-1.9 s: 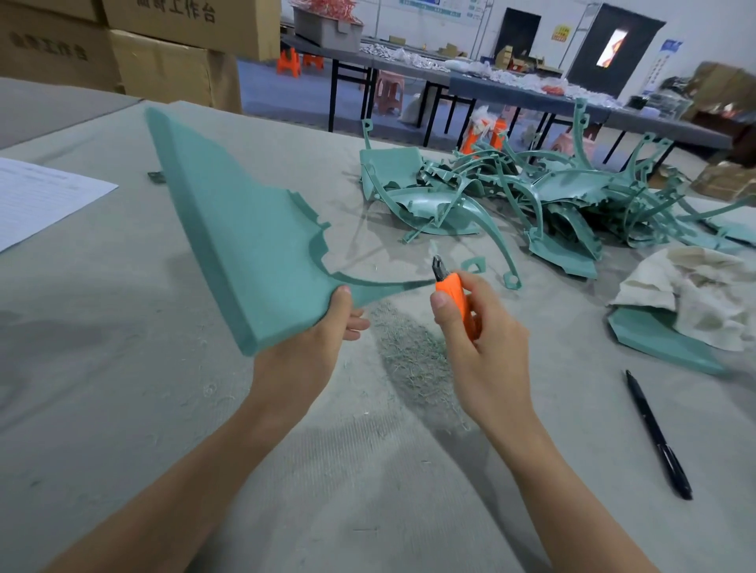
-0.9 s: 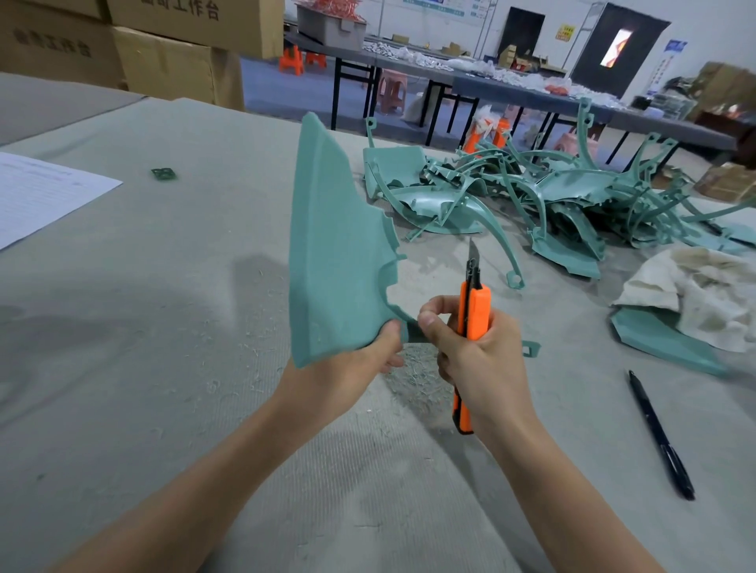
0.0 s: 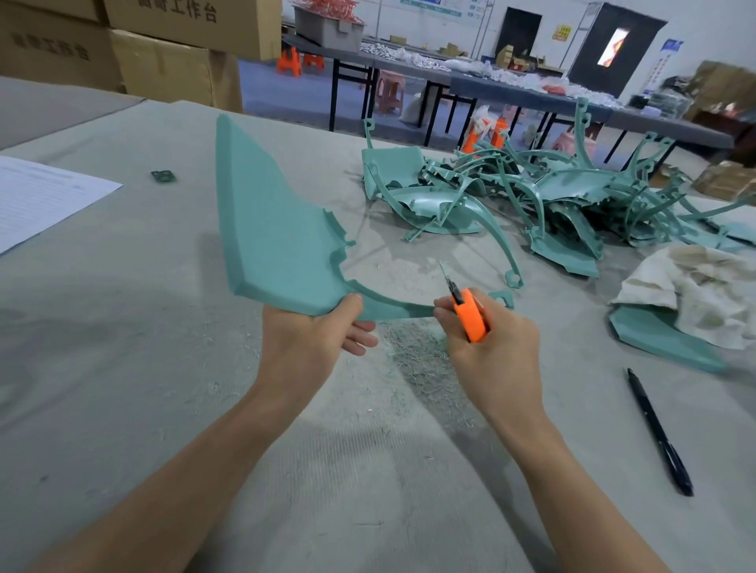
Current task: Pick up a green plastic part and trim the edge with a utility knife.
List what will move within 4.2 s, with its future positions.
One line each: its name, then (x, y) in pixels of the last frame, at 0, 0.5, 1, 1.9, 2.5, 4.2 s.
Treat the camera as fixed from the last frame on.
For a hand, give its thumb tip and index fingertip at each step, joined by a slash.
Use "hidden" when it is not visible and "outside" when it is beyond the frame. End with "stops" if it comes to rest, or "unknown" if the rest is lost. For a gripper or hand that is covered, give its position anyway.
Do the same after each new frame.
green plastic part with long curved arm: (281, 242) (266, 247) (285, 260) (283, 311) (283, 311) (290, 318)
orange utility knife: (469, 314) (480, 312) (460, 339) (444, 342) (449, 355) (518, 304)
left hand: (353, 298)/(365, 311) (334, 296)/(343, 303) (355, 298)/(359, 301) (425, 386)/(418, 396) (425, 400)/(418, 408) (272, 281)/(239, 276)
right hand: (440, 306)/(447, 314) (458, 306)/(463, 314) (407, 325)/(399, 297) (487, 280)/(474, 283) (503, 274)/(495, 281) (480, 319)/(483, 307)

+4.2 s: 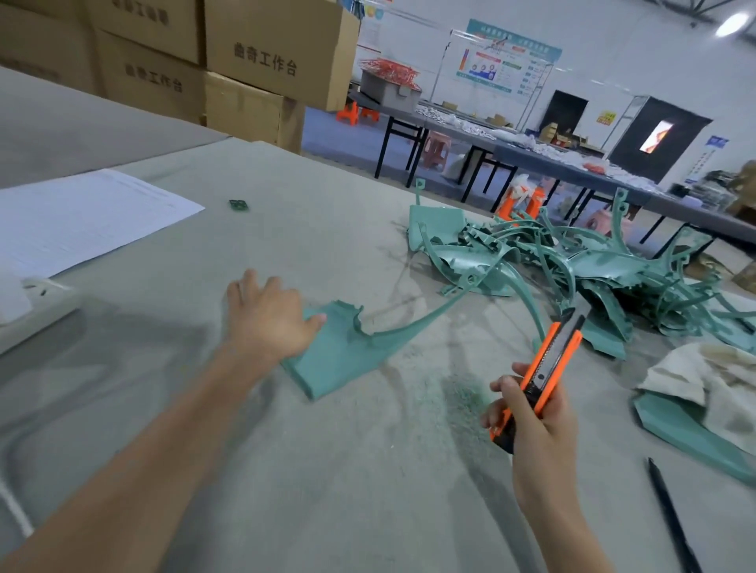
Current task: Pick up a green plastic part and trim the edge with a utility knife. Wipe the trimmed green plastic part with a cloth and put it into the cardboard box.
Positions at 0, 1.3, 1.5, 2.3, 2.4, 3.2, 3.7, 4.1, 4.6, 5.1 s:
green plastic part with long curved arm: (331, 348) (354, 543) outside (429, 345) (436, 360) (432, 350) (394, 291) (418, 287) (402, 306) (427, 319)
orange utility knife: (543, 372) (498, 366) (491, 365) (438, 445) stops
white cloth: (712, 384) (712, 384) (712, 384) (712, 384) (712, 384) (647, 284) (427, 343) (409, 340) (384, 412) (416, 405)
right hand: (505, 380)/(510, 370) (510, 409)/(502, 399) (483, 411)/(485, 400) outside (738, 477)/outside (662, 284)/(676, 298) (401, 392)/(358, 357) (386, 389)/(349, 323) (380, 365)/(363, 350) (451, 348)/(417, 322)

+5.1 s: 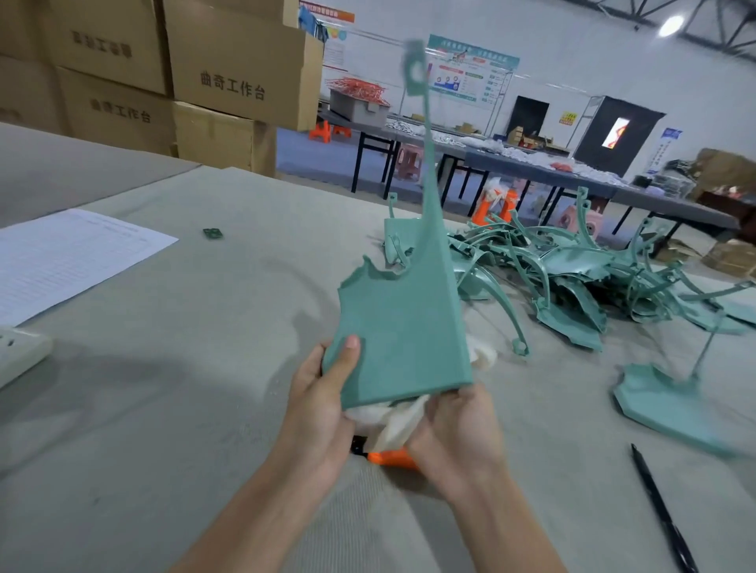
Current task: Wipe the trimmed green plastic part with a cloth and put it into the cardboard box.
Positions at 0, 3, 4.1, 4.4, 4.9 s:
green plastic part with long curved arm: (402, 331) (399, 425) (354, 324) (432, 343) (396, 340)
white cloth: (399, 416) (385, 343) (384, 397) (523, 302) (496, 291)
left hand: (358, 338)/(367, 334) (383, 370)/(390, 370) (308, 324)/(316, 311) (370, 353)/(363, 329) (351, 326)/(351, 341)
right hand: (429, 357)/(394, 335) (399, 350)/(362, 313) (400, 362)/(395, 329) (499, 300)/(486, 293) (476, 299)/(443, 313)

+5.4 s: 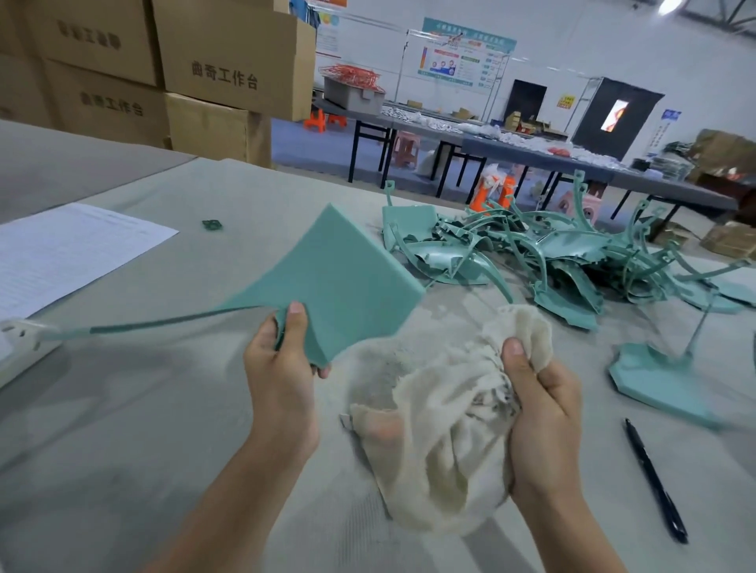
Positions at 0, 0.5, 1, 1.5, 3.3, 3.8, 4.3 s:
green plastic part with long curved arm: (337, 284) (375, 276) (368, 291) (365, 295) hidden hidden hidden
white cloth: (449, 425) (392, 397) (406, 396) (429, 395) hidden hidden hidden
left hand: (296, 305)/(312, 306) (362, 315)/(355, 307) (406, 346)/(369, 327) (403, 349)/(369, 317) unknown
right hand: (508, 337)/(485, 377) (403, 346)/(383, 337) (417, 337)/(398, 324) (448, 319)/(421, 326) unknown

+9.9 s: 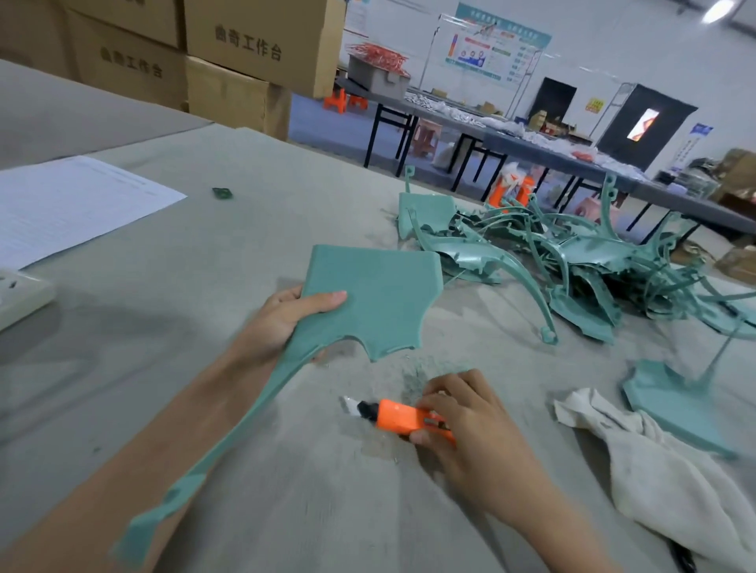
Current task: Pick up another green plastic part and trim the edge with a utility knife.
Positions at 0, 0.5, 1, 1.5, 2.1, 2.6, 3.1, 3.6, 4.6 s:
orange utility knife: (408, 421) (474, 354) (490, 368) (488, 351) (484, 345) (451, 343) (426, 365) (425, 363) (447, 347)
green plastic part with long curved arm: (369, 295) (390, 316) (422, 315) (413, 322) (407, 315) (349, 288) (380, 281) (384, 282) (390, 294)
left hand: (343, 299)/(352, 303) (361, 313)/(372, 322) (394, 336)/(405, 340) (402, 357)/(390, 349) (407, 347)/(394, 375) (369, 308)/(363, 332) (378, 317)/(366, 344) (380, 318)/(365, 343) (392, 328)/(377, 358)
right hand: (414, 437)/(420, 421) (463, 303)/(451, 332) (457, 330)/(472, 351) (444, 324)/(453, 355) (446, 319)/(452, 351) (453, 335)/(429, 360) (412, 359)/(409, 365) (405, 359)/(404, 357) (427, 341)/(431, 331)

